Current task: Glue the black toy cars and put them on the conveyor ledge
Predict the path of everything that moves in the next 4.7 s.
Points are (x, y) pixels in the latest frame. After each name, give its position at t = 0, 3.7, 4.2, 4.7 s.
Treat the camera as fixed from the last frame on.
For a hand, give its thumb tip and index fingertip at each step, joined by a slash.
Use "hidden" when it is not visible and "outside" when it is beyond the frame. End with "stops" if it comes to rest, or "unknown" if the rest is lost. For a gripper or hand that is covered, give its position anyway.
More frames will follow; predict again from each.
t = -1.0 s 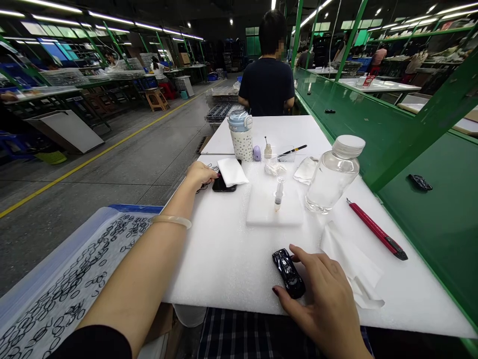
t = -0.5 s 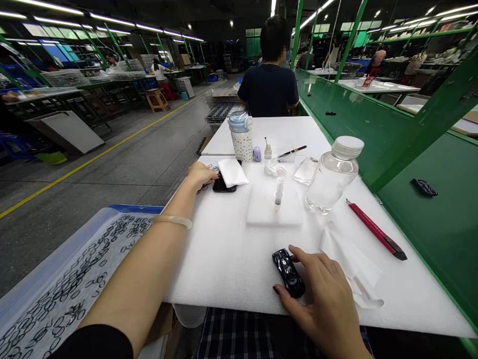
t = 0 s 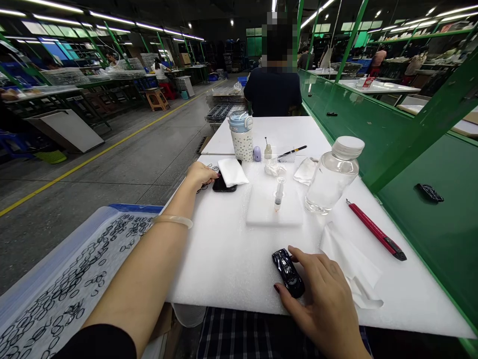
black toy car: (429, 192) (471, 233) (298, 263) (274, 261)
right hand: (284, 281)/(292, 251) (466, 234)/outside (322, 276)/(305, 248) (308, 270)/(273, 250)

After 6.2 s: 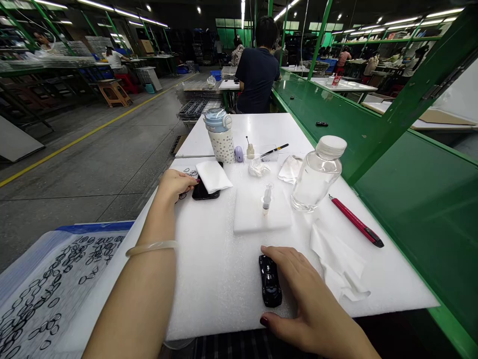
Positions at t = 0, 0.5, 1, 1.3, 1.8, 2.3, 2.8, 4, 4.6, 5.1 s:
black toy car: (270, 280) (270, 281) (269, 282) (271, 280) (286, 307) (285, 305) (287, 299) (289, 301) (286, 311) (275, 278)
clear glue syringe: (267, 198) (267, 198) (267, 198) (269, 201) outside outside (372, 294) (372, 310) (262, 203) (264, 202)
white wiping cloth: (340, 261) (340, 261) (340, 261) (340, 261) (340, 261) (340, 261) (340, 261) (340, 261) (340, 261) (332, 267)
right hand: (272, 316)/(263, 252) (272, 315)/(265, 251) (287, 246)/(285, 217) (260, 207)/(266, 215) (314, 287)/(304, 277) outside (410, 278)/(360, 312) (361, 290)/(343, 307) (281, 178)/(263, 198) (324, 220)/(327, 226)

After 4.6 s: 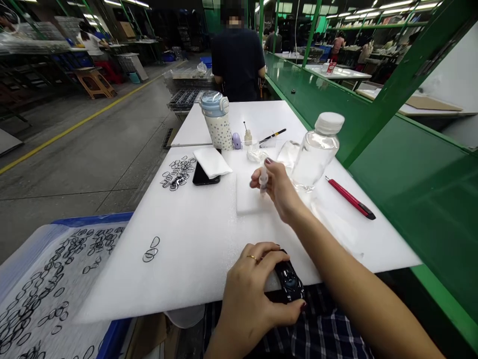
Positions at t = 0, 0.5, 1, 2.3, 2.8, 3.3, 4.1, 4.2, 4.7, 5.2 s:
black toy car: (288, 278) (277, 250) stops
white wiping cloth: (340, 227) (329, 239) (348, 247) (386, 152) (364, 120) (390, 169) (334, 120) (337, 127) (416, 184) (305, 239)
clear bottle with white cap: (317, 153) (317, 153) (317, 153) (317, 153) (321, 157) (354, 145) (312, 157) (313, 155) stops
small black-rimmed oval part: (149, 255) (149, 255) (154, 256) hidden (227, 256) (227, 255) (269, 250) (267, 250) (266, 249) (260, 250)
left hand: (293, 302)/(290, 260) (277, 277)/(281, 247) (159, 268)/(170, 251) unknown
right hand: (282, 151)/(265, 175) (321, 198)/(324, 204) (337, 201)/(339, 210) (417, 115)/(402, 131) (345, 133)/(354, 121) (416, 119)/(392, 124) (320, 127)/(321, 125) (334, 108)/(337, 118) outside/(449, 146) (295, 244)/(297, 243)

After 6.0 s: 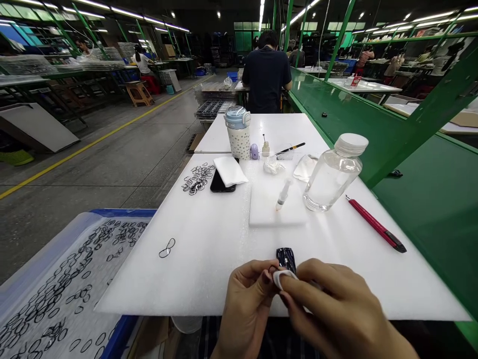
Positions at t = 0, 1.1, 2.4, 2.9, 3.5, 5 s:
black toy car: (287, 265) (287, 265) (289, 268) (289, 271) (289, 271) (293, 277)
white wiping cloth: (283, 278) (288, 277) (318, 277) (315, 278) (314, 278) (358, 252)
left hand: (276, 273)/(273, 264) (266, 276)/(262, 269) (292, 286)/(298, 275) (283, 281)/(289, 261) (281, 279)/(289, 261) (292, 296)/(292, 256)
right hand: (294, 292)/(281, 283) (295, 295)/(282, 284) (311, 279)/(304, 271) (305, 278)/(298, 275) (303, 276)/(299, 281) (316, 300)/(301, 284)

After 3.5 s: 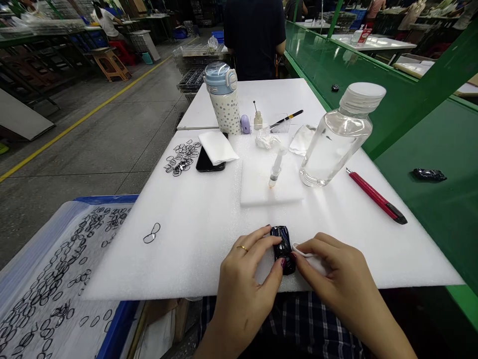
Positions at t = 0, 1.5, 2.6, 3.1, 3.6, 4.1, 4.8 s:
black toy car: (282, 249) (287, 254) outside outside hidden hidden hidden
black toy car: (429, 176) (429, 176) (459, 208) (445, 191) (272, 262) (274, 270) (276, 258)
clear glue syringe: (276, 168) (276, 168) (276, 168) (276, 168) (276, 168) (269, 176) (381, 234)
white wiping cloth: (308, 258) (360, 230) (360, 230) (360, 230) (360, 230) (360, 230) hidden
left hand: (274, 258)/(282, 240) (286, 272)/(286, 235) (282, 252)/(282, 239) (282, 259)/(282, 236) (286, 276)/(276, 234) (281, 277)/(281, 238) (290, 258)/(289, 241)
right hand: (296, 254)/(293, 258) (310, 276)/(295, 262) (472, 210)/(472, 194) (431, 197)/(461, 191) (272, 199)/(278, 177) (259, 179)/(256, 186) (451, 229)/(357, 261)

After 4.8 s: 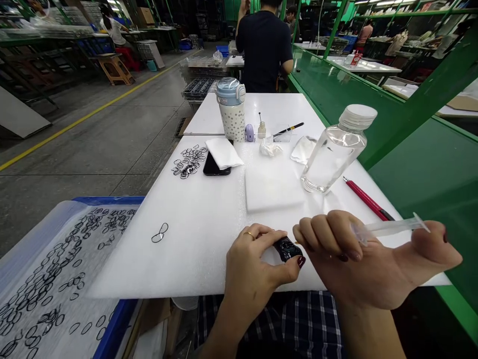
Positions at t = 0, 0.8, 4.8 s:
clear glue syringe: (377, 229) (363, 236) (278, 183)
left hand: (294, 258)/(293, 241) (296, 259)/(294, 243) (158, 241)/(155, 237)
right hand: (431, 221)/(358, 254) (412, 227)/(343, 260) (411, 222)/(406, 249)

